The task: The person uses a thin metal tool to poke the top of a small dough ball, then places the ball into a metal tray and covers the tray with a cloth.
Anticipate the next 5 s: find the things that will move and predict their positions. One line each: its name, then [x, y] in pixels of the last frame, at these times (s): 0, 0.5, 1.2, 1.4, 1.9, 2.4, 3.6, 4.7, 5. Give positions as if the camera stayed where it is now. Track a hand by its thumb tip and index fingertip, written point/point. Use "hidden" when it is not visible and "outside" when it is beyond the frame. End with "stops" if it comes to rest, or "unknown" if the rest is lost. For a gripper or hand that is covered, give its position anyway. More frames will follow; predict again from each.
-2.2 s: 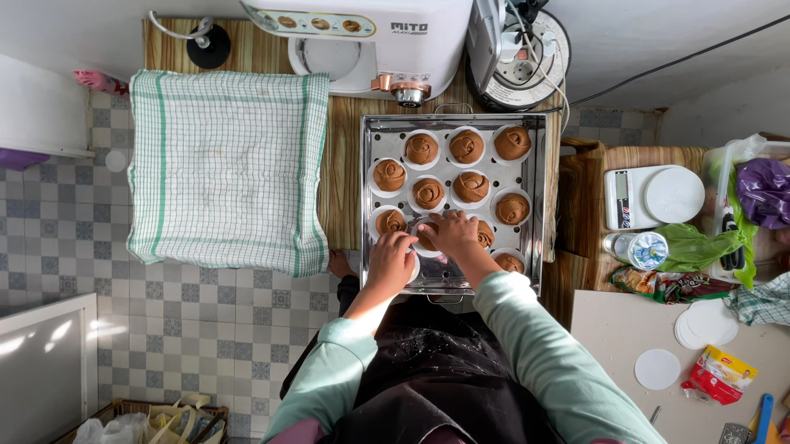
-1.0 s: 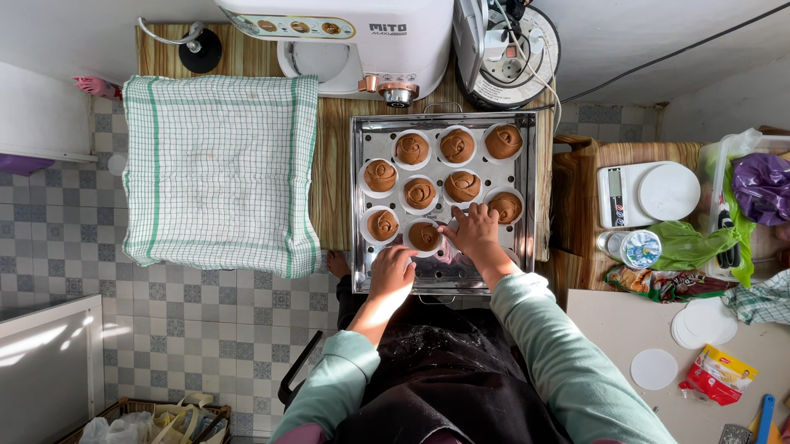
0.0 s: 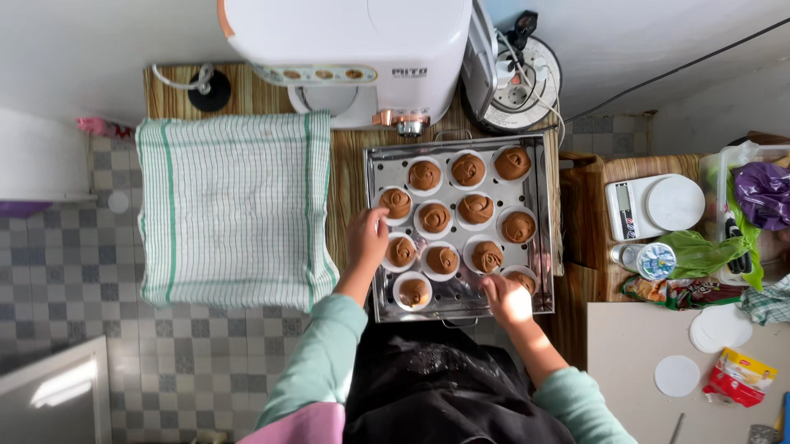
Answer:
left hand: [382, 220]/[386, 212] [402, 161]/[395, 142] [401, 168]/[396, 141] [402, 166]/[397, 141] [408, 163]/[394, 144] [406, 163]/[394, 142] [399, 242]/[375, 224] [395, 258]/[380, 240] [461, 322]/[451, 305]
right hand: [482, 280]/[485, 287] [457, 290]/[460, 279] [461, 291]/[466, 274] [462, 290]/[466, 273] [467, 302]/[467, 285] [465, 308]/[469, 294] [494, 201]/[499, 187] [504, 236]/[508, 235] [457, 297]/[451, 279]

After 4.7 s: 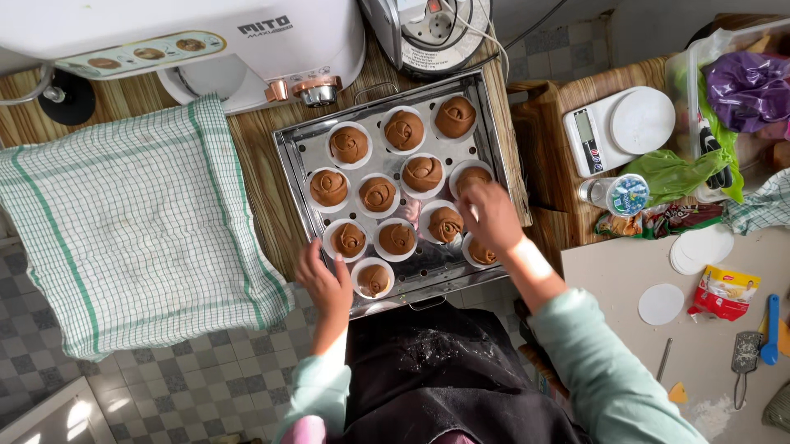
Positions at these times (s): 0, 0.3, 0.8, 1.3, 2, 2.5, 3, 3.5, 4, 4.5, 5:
left hand: [339, 256]/[317, 241] [429, 307]/[416, 291] [378, 310]/[347, 283] [388, 320]/[351, 284] [387, 317]/[350, 285] [385, 316]/[351, 286] [364, 316]/[347, 285] [348, 291]/[337, 258] [351, 290]/[337, 258] [329, 302]/[335, 280] [315, 288]/[312, 263]
right hand: [457, 205]/[461, 203] [419, 282]/[410, 263] [406, 290]/[393, 276] [404, 289]/[386, 278] [407, 288]/[401, 271] [408, 288]/[398, 261] [407, 289]/[395, 262] [405, 289]/[392, 262] [406, 288]/[398, 271] [348, 266]/[324, 235] [345, 257]/[338, 226]

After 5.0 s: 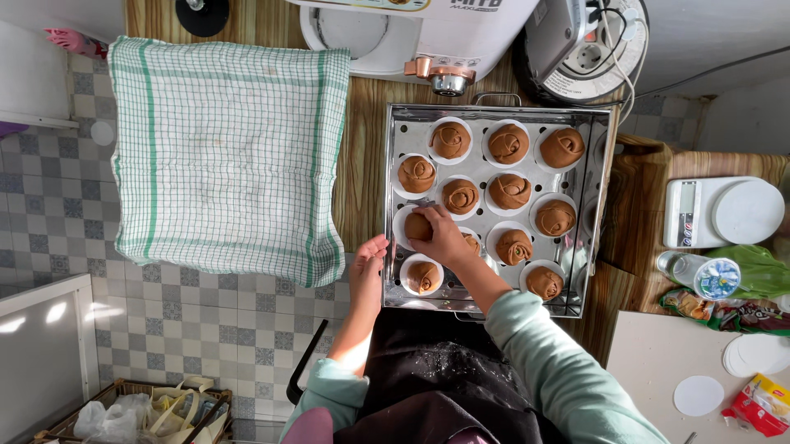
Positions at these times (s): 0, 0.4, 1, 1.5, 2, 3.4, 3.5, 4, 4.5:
brown rose-shaped dough ball: [418, 227] [439, 240] [505, 238] [488, 253] [477, 259] [452, 245] [443, 244] [419, 225] [413, 226]
round white paper liner: [401, 228] [420, 227] [448, 240] [457, 252] [455, 253] [449, 224] [438, 223] [407, 211] [400, 212]
left hand: [380, 263]/[383, 238] [423, 228]/[427, 218] [430, 232]/[438, 229] [457, 237]/[469, 235] [456, 237]/[470, 240] [430, 230]/[446, 225] [420, 228]/[437, 223] [402, 221]/[405, 213] [400, 220]/[397, 226]
right hand: [411, 244]/[414, 212] [423, 262]/[434, 222] [502, 246]/[505, 212] [473, 274]/[481, 232] [470, 281]/[469, 238] [478, 236]/[469, 233] [467, 230]/[461, 231] [441, 216]/[436, 218] [435, 215]/[429, 216]

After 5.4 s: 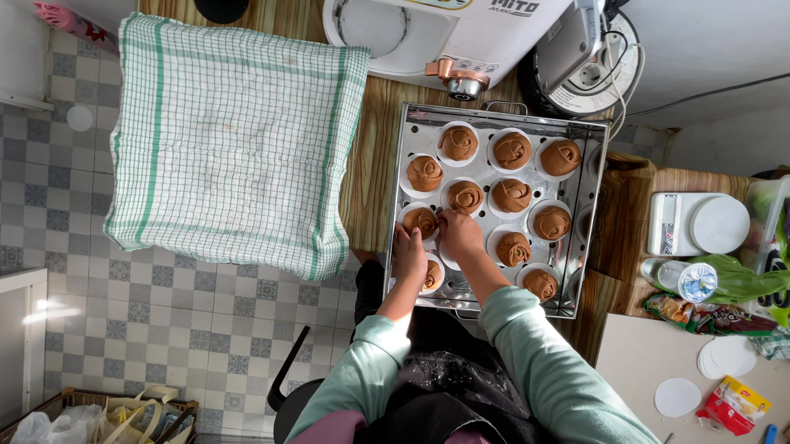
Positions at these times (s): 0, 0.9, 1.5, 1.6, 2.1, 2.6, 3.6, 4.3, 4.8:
brown rose-shaped dough ball: [511, 195] [511, 195] [511, 195] [511, 195] [511, 195] [511, 195] [508, 192] [520, 199] [548, 217]
round white paper liner: [507, 216] [507, 216] [507, 216] [507, 216] [507, 216] [507, 216] [507, 216] [518, 186] [540, 197]
left hand: [415, 228]/[397, 225] [452, 244]/[454, 222] [474, 247]/[479, 229] [474, 245]/[480, 228] [481, 243]/[485, 227] [480, 244]/[485, 226] [484, 225]/[487, 213] [534, 186]/[511, 182] [534, 197]/[538, 200]
right hand: [441, 222]/[441, 220] [502, 225]/[505, 228] [535, 195]/[537, 197] [535, 196]/[536, 197] [533, 196]/[534, 199] [534, 195]/[534, 199] [490, 205]/[528, 174] [518, 207]/[544, 185] [526, 239]/[592, 208]

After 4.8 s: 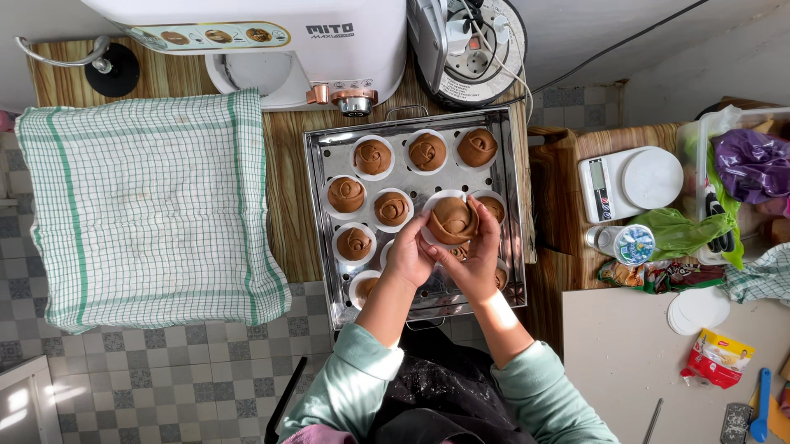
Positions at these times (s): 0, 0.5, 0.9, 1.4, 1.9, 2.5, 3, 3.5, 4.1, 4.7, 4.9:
brown rose-shaped dough ball: [453, 220] [456, 231] [483, 216] [484, 222] [482, 224] [471, 229] [469, 235] [471, 239] [445, 213] [439, 203] [439, 201]
round white paper liner: [434, 203] [438, 210] [443, 229] [448, 232] [450, 237] [446, 241] [450, 222] [450, 240] [442, 193] [432, 186] [431, 185]
left hand: [432, 204]/[440, 205] [433, 209]/[451, 208] [426, 209]/[441, 202] [433, 219]/[445, 213] [437, 226]/[447, 216] [439, 219]/[451, 207] [445, 217]/[459, 210] [454, 213]/[468, 212] [430, 196]/[441, 194] [418, 197]/[414, 189] [422, 194]/[412, 186]
right hand: [428, 249]/[481, 206] [428, 252]/[487, 208] [489, 225]/[499, 188] [486, 234]/[506, 189] [490, 233]/[498, 193] [464, 246]/[490, 192] [445, 261]/[495, 197] [478, 269]/[503, 195] [467, 206]/[462, 208] [460, 193]/[457, 191] [457, 191]/[456, 188]

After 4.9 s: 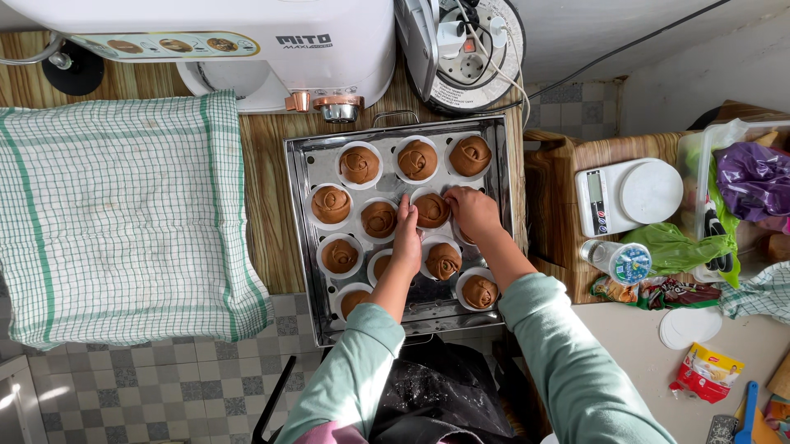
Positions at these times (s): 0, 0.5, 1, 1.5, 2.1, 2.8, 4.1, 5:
round white paper liner: [422, 194] [438, 223] [438, 223] [438, 223] [438, 223] [438, 223] [438, 223] hidden
green and white checked cloth: [757, 294] [757, 294] [757, 294] [787, 287] outside [414, 380] [429, 78] [409, 195]
left hand: [413, 204]/[403, 193] [427, 225]/[419, 209] [597, 306]/[609, 296] [739, 364]/[745, 354] unknown
right hand: [450, 199]/[449, 196] [468, 208]/[458, 197] [720, 323]/[714, 313] [762, 292]/[761, 288] outside outside [761, 2]/outside [536, 279]/[524, 270]

